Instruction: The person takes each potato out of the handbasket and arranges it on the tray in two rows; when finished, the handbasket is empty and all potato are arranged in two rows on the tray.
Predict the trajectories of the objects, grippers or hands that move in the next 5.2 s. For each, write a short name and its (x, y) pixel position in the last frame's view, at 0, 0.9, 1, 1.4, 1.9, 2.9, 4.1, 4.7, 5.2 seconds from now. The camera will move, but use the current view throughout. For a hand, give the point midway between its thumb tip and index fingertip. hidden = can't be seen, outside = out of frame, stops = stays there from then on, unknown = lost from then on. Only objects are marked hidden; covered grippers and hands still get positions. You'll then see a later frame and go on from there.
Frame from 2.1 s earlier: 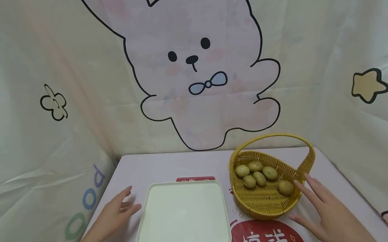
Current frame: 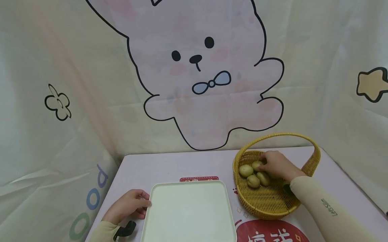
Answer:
small yellow potato: (258, 166) (257, 166) (258, 166) (260, 165) (253, 179) (174, 194) (169, 196) stops
right hand: (261, 167) (260, 169) (260, 169) (261, 165) (257, 180) (174, 196) (170, 197) (198, 203) (257, 195)

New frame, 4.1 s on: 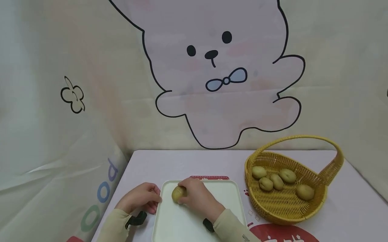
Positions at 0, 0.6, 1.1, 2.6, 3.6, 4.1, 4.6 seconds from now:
small yellow potato: (288, 175) (288, 175) (288, 175) (287, 175) (288, 175) (285, 178) (249, 188)
right hand: (182, 195) (212, 203) (274, 197) (291, 177) (292, 176) (289, 181) (254, 192)

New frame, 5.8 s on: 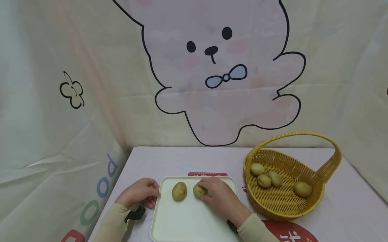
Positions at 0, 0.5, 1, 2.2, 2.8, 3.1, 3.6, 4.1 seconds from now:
right hand: (203, 192) (203, 192) (203, 192) (251, 204) (301, 189) (304, 188) (303, 191) (301, 190)

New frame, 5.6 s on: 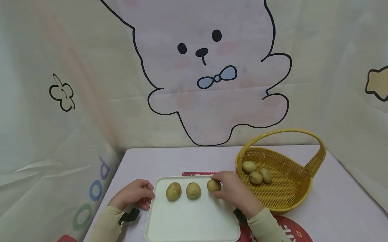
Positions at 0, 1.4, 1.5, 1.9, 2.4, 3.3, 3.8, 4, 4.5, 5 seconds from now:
right hand: (216, 188) (213, 189) (213, 189) (212, 188) (211, 187) (240, 191) (270, 172) (271, 169) (271, 173) (268, 177)

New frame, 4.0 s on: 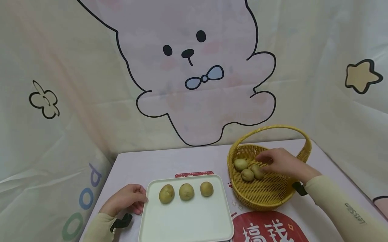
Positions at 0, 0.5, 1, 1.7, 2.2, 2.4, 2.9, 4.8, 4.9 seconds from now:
small yellow potato: (258, 171) (258, 171) (257, 172) (258, 168) (247, 181) (229, 190) (177, 211) (159, 223) (159, 223)
right hand: (261, 166) (262, 169) (259, 173) (259, 169) (248, 185) (230, 193) (178, 215) (160, 224) (160, 224)

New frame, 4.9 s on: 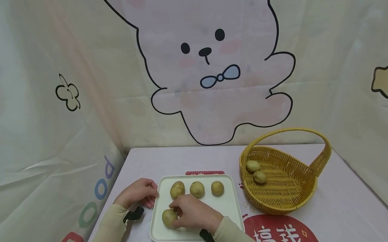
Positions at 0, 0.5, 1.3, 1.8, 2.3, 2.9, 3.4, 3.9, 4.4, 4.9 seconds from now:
small yellow potato: (253, 166) (253, 166) (253, 166) (252, 165) (252, 166) (253, 166) (259, 167) (249, 183) (217, 199) (198, 212)
right hand: (172, 220) (202, 209) (260, 169) (259, 165) (256, 166) (256, 166) (262, 168) (251, 185) (218, 201) (198, 214)

